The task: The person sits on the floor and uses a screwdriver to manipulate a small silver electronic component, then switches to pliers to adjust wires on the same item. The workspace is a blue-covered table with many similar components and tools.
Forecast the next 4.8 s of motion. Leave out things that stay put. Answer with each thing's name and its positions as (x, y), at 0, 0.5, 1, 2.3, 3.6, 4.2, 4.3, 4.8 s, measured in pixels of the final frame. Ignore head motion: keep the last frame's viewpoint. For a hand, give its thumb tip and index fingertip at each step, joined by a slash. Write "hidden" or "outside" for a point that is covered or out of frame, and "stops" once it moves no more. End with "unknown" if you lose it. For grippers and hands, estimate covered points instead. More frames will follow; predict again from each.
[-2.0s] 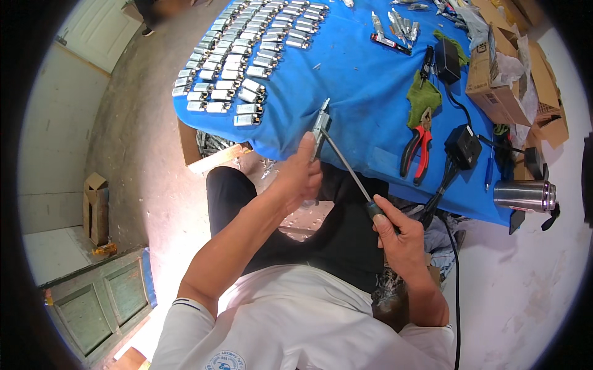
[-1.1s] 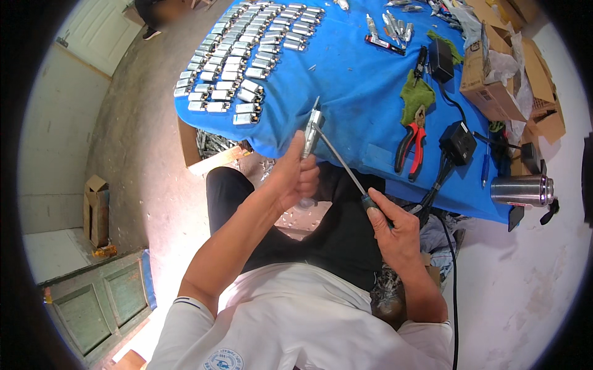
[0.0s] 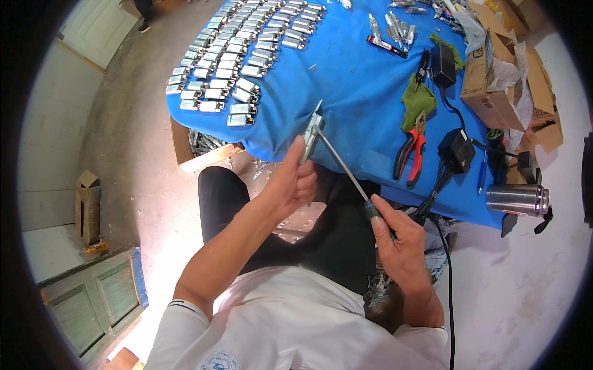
teal-handled screwdriver: (359, 187) (363, 179) (370, 174) (370, 177) (347, 200) (340, 201) stops
right hand: (378, 220)/(378, 199) (382, 215)/(383, 193) (387, 204)/(388, 183) (391, 206)/(391, 187) (373, 230)/(358, 205) (353, 234)/(352, 210) (353, 234)/(352, 210) (359, 230)/(350, 209)

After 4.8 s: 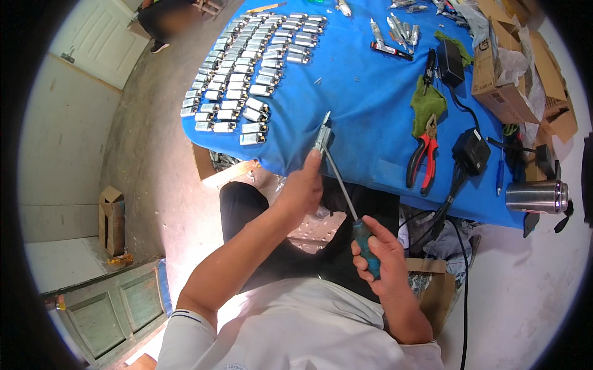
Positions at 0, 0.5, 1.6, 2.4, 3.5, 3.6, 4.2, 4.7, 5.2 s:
teal-handled screwdriver: (352, 210) (359, 210) (363, 208) (365, 205) (366, 203) (365, 204) (360, 206) stops
left hand: (314, 148)/(301, 185) (321, 150)/(316, 187) (315, 150)/(299, 186) (315, 150)/(299, 186) (316, 150)/(302, 186) (317, 149)/(301, 185) (317, 148)/(302, 185) (317, 147)/(305, 185) (318, 147)/(309, 186)
right hand: (373, 239)/(364, 218) (380, 235)/(371, 216) (384, 234)/(375, 216) (383, 231)/(377, 211) (380, 232)/(378, 209) (382, 232)/(376, 209) (371, 238)/(372, 214) (375, 232)/(373, 211) (367, 235)/(370, 210)

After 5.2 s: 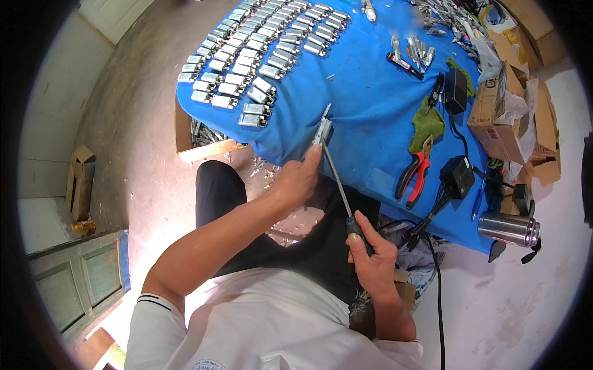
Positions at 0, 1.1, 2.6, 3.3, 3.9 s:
teal-handled screwdriver: (347, 207) (356, 203) (363, 222) (360, 221) (354, 209)
left hand: (318, 144)/(301, 181) (319, 144)/(299, 179) (308, 147)/(296, 182) (309, 148)/(298, 181) (303, 145)/(299, 178)
right hand: (352, 239)/(357, 215) (373, 228)/(364, 210) (380, 248)/(372, 227) (378, 248)/(369, 227) (376, 244)/(368, 222)

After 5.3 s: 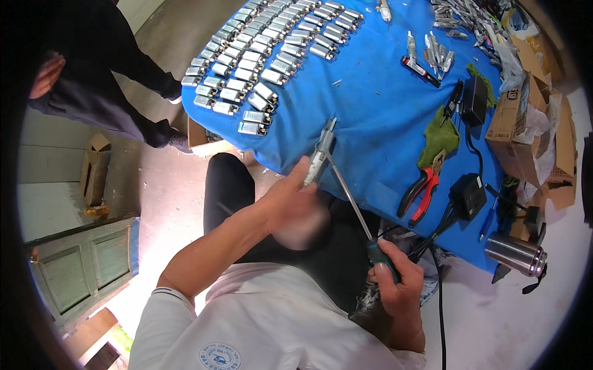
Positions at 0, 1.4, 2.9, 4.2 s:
teal-handled screwdriver: (365, 228) (329, 234) (324, 235) (351, 233)
long silver metal component: (321, 154) (302, 150) (302, 148) (320, 155)
left hand: (302, 160)/(309, 191) (285, 156)/(273, 191) (285, 157)/(274, 192) (310, 156)/(300, 192)
right hand: (379, 267)/(380, 245) (335, 272)/(338, 245) (327, 272)/(337, 247) (359, 266)/(364, 246)

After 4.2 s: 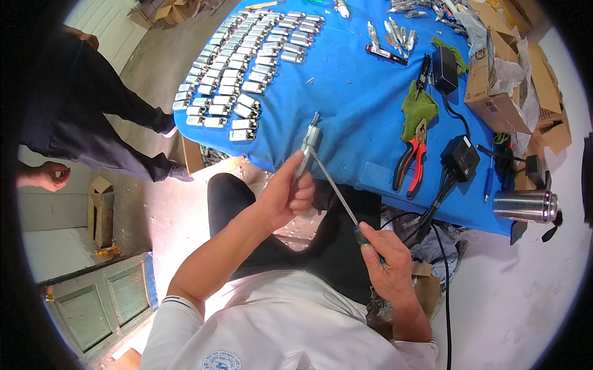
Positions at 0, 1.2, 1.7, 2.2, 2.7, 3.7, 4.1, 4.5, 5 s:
teal-handled screwdriver: (352, 216) (345, 211) (345, 210) (343, 212) (344, 210) (344, 208) (345, 209) (343, 204) (343, 204)
right hand: (367, 247)/(367, 225) (354, 244)/(354, 219) (356, 239)/(352, 217) (352, 242)/(351, 218) (348, 239)/(352, 215) (348, 234)/(352, 212) (357, 233)/(352, 215) (355, 229)/(351, 212) (350, 228)/(354, 206)

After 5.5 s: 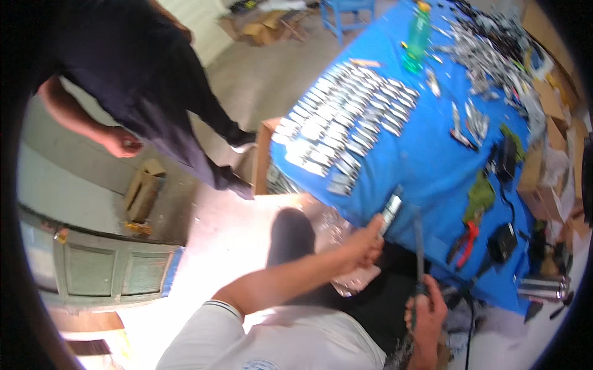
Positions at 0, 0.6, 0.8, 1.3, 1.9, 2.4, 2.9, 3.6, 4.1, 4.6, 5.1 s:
teal-handled screwdriver: (420, 271) (451, 183) (447, 179) (447, 179) (447, 179) (447, 179) (446, 180) (420, 255) (410, 229) (437, 192) (437, 193)
long silver metal component: (389, 213) (374, 241) (362, 250) (349, 282) (391, 219) (389, 215) (395, 215) (394, 209) (393, 211) (399, 223) (396, 233)
left hand: (381, 217)/(368, 246) (356, 246)/(343, 282) (344, 256)/(333, 292) (331, 266)/(339, 298) (367, 202)/(366, 239) (368, 208)/(362, 240) (375, 209)/(366, 238) (370, 205)/(356, 229) (371, 211)/(357, 232) (372, 230)/(356, 254) (374, 225)/(370, 258)
right hand: (418, 297)/(425, 278) (446, 197)/(460, 189) (421, 226)/(427, 217) (367, 298)/(369, 285) (413, 220)/(406, 210) (412, 208)/(403, 198) (437, 212)/(455, 195) (419, 287)/(431, 270) (412, 261)/(424, 245) (413, 223)/(415, 217) (410, 226)/(417, 220)

